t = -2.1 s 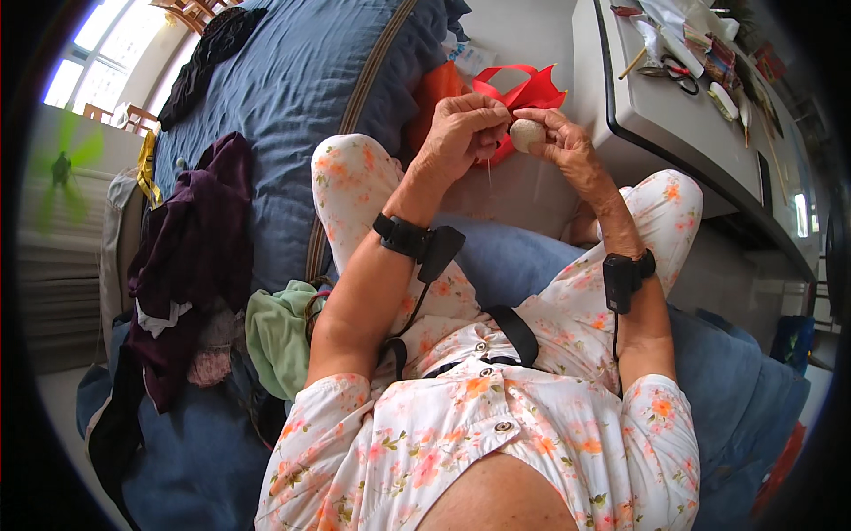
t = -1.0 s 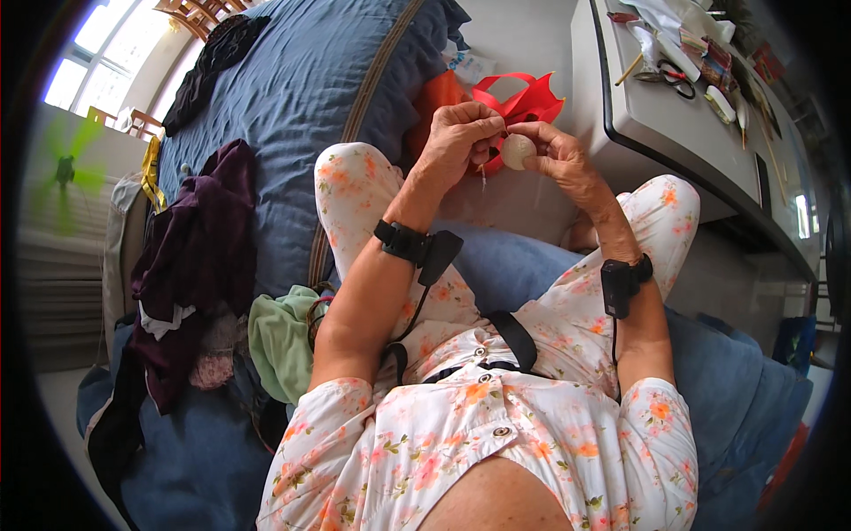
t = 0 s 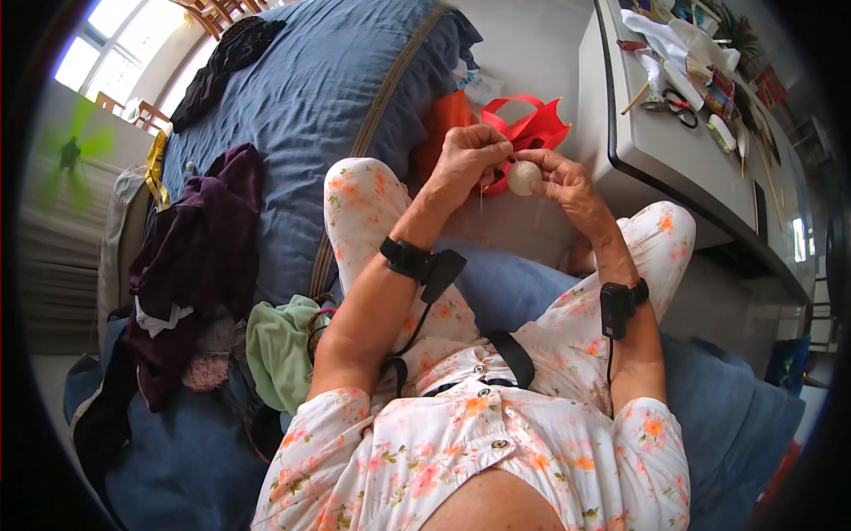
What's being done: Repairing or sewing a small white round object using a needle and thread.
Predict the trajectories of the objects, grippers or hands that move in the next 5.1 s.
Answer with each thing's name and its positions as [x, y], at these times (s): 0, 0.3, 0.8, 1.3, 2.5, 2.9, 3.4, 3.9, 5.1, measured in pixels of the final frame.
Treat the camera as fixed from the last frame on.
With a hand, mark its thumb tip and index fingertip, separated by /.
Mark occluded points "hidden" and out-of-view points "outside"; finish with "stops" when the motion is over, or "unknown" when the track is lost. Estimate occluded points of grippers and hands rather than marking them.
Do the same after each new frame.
small white thread ball: [524, 178] [543, 155] [539, 164] [529, 189] [534, 172] [544, 165] [545, 161] [534, 181] [527, 187]
left hand: [510, 145]/[511, 151] [520, 160]/[521, 164] [531, 168]/[529, 176] [522, 160]/[522, 164] [512, 149]/[512, 156] [523, 163]/[522, 169] [540, 182]/[539, 188] [523, 158]/[524, 163] [514, 158]/[514, 160]
right hand: [528, 185]/[518, 154] [560, 160]/[540, 141] [534, 174]/[535, 150] [534, 198]/[524, 166] [533, 180]/[527, 154] [554, 182]/[539, 153] [542, 166]/[542, 145] [539, 190]/[527, 164] [528, 197]/[521, 165]

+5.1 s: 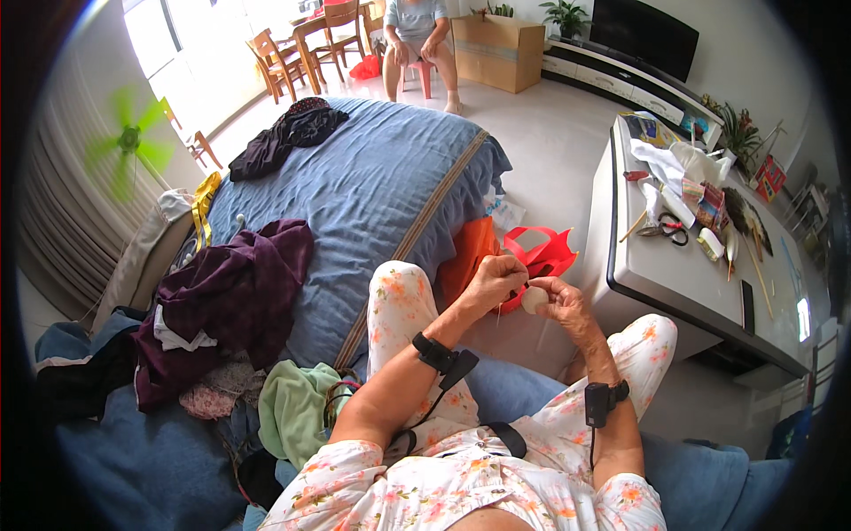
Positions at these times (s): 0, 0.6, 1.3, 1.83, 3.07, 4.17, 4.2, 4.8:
small white thread ball: [535, 300] [560, 267] [542, 286] [557, 270] [551, 276] [552, 268] [553, 268] [539, 285]
left hand: [527, 276]/[527, 278] [543, 298]/[544, 299] [527, 271]/[528, 273] [544, 298]/[545, 300] [537, 279]/[538, 282] [543, 291]/[544, 295] [543, 291]/[544, 294] [527, 265]/[528, 269]
right hand: [535, 308]/[532, 282] [570, 266]/[558, 259] [554, 290]/[541, 270] [559, 272]/[559, 260] [547, 283]/[552, 262] [558, 274]/[559, 255] [556, 274]/[558, 255] [549, 289]/[538, 268]

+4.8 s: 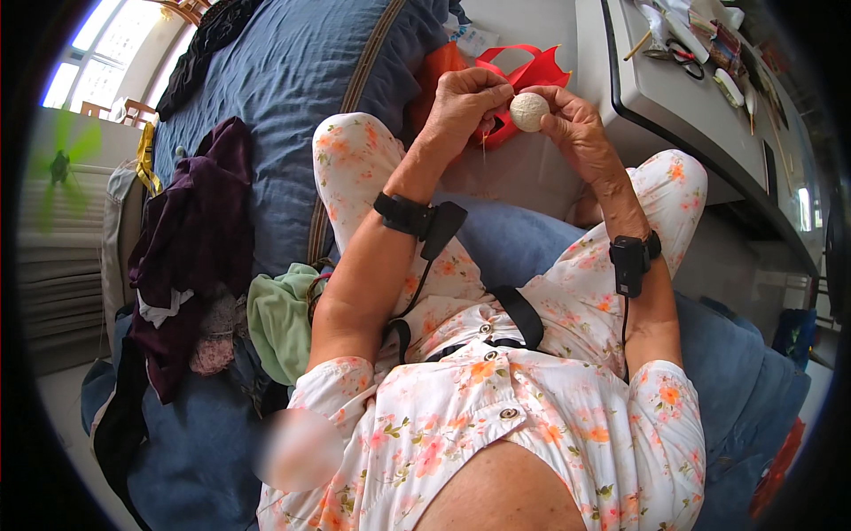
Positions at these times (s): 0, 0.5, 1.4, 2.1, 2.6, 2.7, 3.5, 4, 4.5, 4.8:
small white thread ball: [529, 112] [544, 91] [538, 97] [535, 103] [528, 119] [527, 122] [544, 93] [530, 115] [524, 123] [540, 100]
left hand: [508, 88]/[511, 92] [535, 122]/[536, 123] [520, 102]/[521, 105] [515, 97]/[518, 102] [518, 101]/[519, 105] [520, 102]/[519, 103] [532, 125]/[532, 128] [517, 101]/[519, 105] [514, 99]/[513, 100] [519, 108]/[517, 111]
right hand: [544, 115]/[525, 91] [556, 90]/[542, 76] [560, 100]/[535, 79] [540, 104]/[533, 85] [526, 135]/[518, 101] [525, 137]/[517, 104] [552, 95]/[546, 82] [528, 125]/[519, 94] [526, 139]/[520, 104] [548, 106]/[537, 84]

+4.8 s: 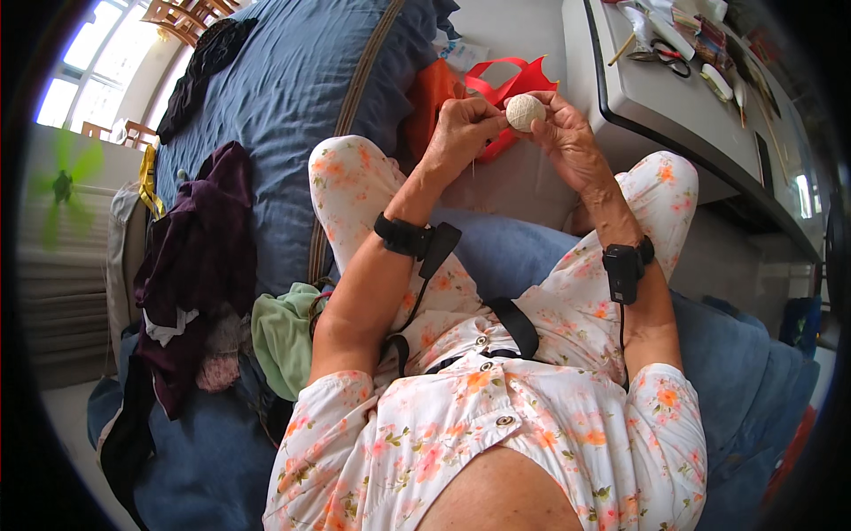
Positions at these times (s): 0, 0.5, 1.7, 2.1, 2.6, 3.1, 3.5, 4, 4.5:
small white thread ball: [525, 113] [524, 114] [524, 117] [514, 132] [524, 115] [527, 112] [513, 136] [537, 101] [514, 132]
left hand: [506, 122]/[505, 125] [513, 125]/[513, 127] [510, 121]/[511, 125] [497, 111]/[499, 115] [502, 115]/[501, 119] [516, 129]/[515, 133] [493, 107]/[494, 112] [519, 131]/[518, 135] [498, 109]/[500, 113]
right hand: [533, 119]/[523, 97] [519, 124]/[518, 95] [522, 123]/[515, 99] [514, 149]/[503, 112] [537, 125]/[523, 97] [522, 123]/[525, 97] [518, 148]/[503, 110] [545, 108]/[534, 86] [510, 152]/[500, 114]

